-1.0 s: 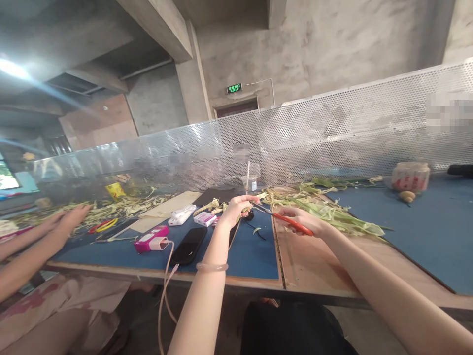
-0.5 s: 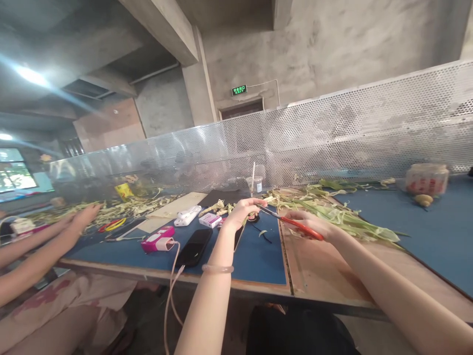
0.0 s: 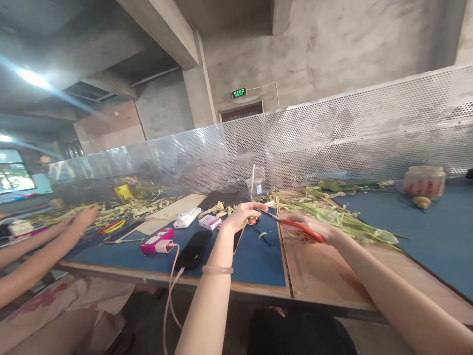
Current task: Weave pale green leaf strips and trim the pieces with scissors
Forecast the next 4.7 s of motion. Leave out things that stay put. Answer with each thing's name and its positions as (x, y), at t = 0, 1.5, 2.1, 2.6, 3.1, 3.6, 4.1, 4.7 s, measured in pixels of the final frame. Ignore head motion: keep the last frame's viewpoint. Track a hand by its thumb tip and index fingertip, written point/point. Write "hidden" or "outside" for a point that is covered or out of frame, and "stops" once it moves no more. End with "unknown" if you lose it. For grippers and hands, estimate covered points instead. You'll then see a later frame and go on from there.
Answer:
scissors with red and yellow handles: (293, 224) hidden (308, 214) (304, 218) (305, 214) (305, 215) (294, 220) (283, 216)
small woven leaf piece: hidden hidden hidden hidden hidden (252, 219) (252, 210) (257, 207)
left hand: (260, 216)/(267, 209) (257, 207)/(262, 206) (206, 194)/(212, 183) (257, 221)/(257, 217) (261, 226)/(256, 225) (257, 218)/(257, 220) (253, 206)/(254, 206) (257, 206)/(257, 201)

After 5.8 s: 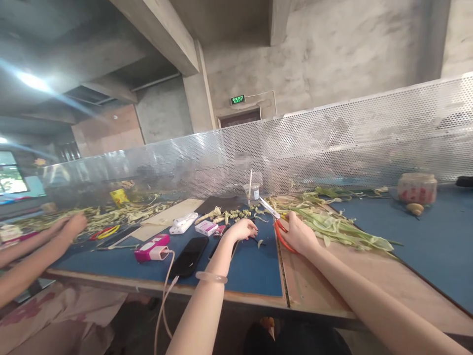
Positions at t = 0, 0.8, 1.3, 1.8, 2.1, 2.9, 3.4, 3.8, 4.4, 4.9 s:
scissors with red and yellow handles: (279, 221) (289, 226) (287, 228) stops
small woven leaf piece: (260, 243) hidden hidden hidden hidden hidden (256, 236) (259, 235) (259, 241) (254, 234)
left hand: (259, 229)/(258, 228) (264, 244)/(258, 242) (264, 238)/(259, 241) (263, 237)/(259, 241) (263, 236)/(259, 241) (261, 236)/(260, 237) (261, 234)/(260, 234) (263, 234)/(262, 233) (265, 241)/(264, 239) (263, 227)/(261, 223)
right hand: (277, 225)/(285, 223) (289, 225)/(297, 226) (288, 230)/(296, 228) stops

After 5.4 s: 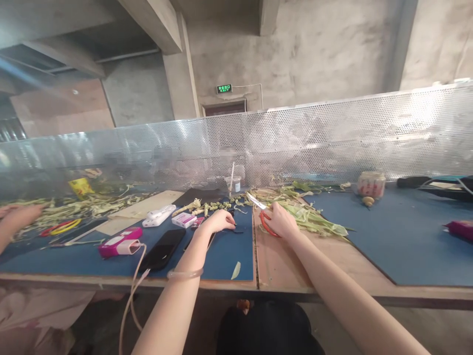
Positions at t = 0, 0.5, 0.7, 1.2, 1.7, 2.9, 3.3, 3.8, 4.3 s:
scissors with red and yellow handles: (265, 212) (263, 209) (263, 211) (260, 213) (259, 215) (258, 218) stops
small woven leaf piece: (232, 218) (232, 210) (233, 209) stops
left hand: (238, 228)/(237, 225) (233, 207)/(234, 206) stops
right hand: (264, 215)/(271, 211) (262, 212)/(269, 209) (262, 213)/(269, 212) (259, 216)/(265, 211) (257, 219)/(263, 213) stops

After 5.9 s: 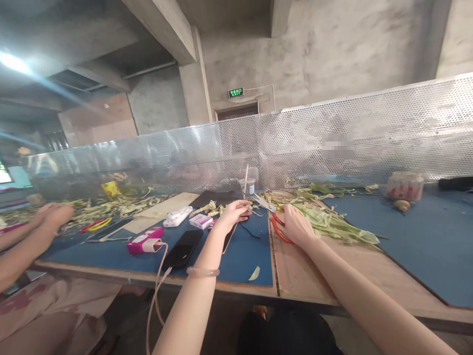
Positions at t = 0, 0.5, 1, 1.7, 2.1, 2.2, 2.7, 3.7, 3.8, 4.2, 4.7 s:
scissors with red and yellow handles: (274, 213) (321, 210) (306, 209) (274, 225) (273, 225) (275, 223) (274, 216) (272, 219) (272, 219) (272, 219) (276, 210)
left hand: (249, 207)/(251, 204) (252, 210)/(253, 205) (258, 223)/(258, 223) (258, 228)/(258, 227) (258, 228)/(257, 227) (258, 226)/(258, 225) (251, 208)/(250, 205) (252, 208)/(251, 205) (252, 207)/(250, 204) (252, 207)/(249, 205) (250, 205)/(249, 201)
right hand: (276, 218)/(281, 211) (322, 204)/(317, 206) (303, 201)/(303, 200) (274, 229)/(281, 224) (274, 229)/(281, 225) (274, 228)/(281, 223) (273, 221)/(279, 216) (271, 224)/(277, 218) (272, 224)/(277, 219) (272, 224)/(277, 220) (277, 216)/(283, 212)

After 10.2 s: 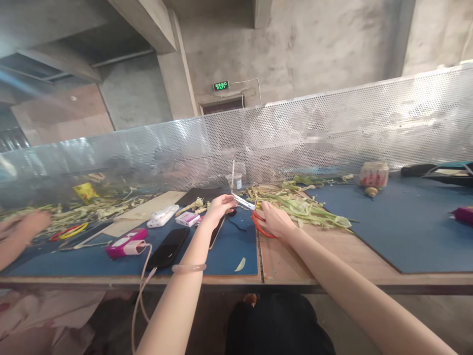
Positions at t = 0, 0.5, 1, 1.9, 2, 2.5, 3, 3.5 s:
scissors with red and yellow handles: (256, 211) (274, 189) (269, 205) (281, 218) stops
small woven leaf piece: (234, 201) (234, 200) (225, 204) hidden hidden hidden hidden hidden
left hand: (237, 203)/(236, 199) (237, 201)/(235, 199) (229, 199)/(226, 198) (236, 201)/(233, 200) (240, 204)/(237, 203) (279, 205)/(277, 204) (273, 203)/(270, 201) (272, 199)/(269, 197)
right hand: (256, 216)/(262, 213) (274, 195)/(280, 192) (270, 206)/(276, 208) unknown

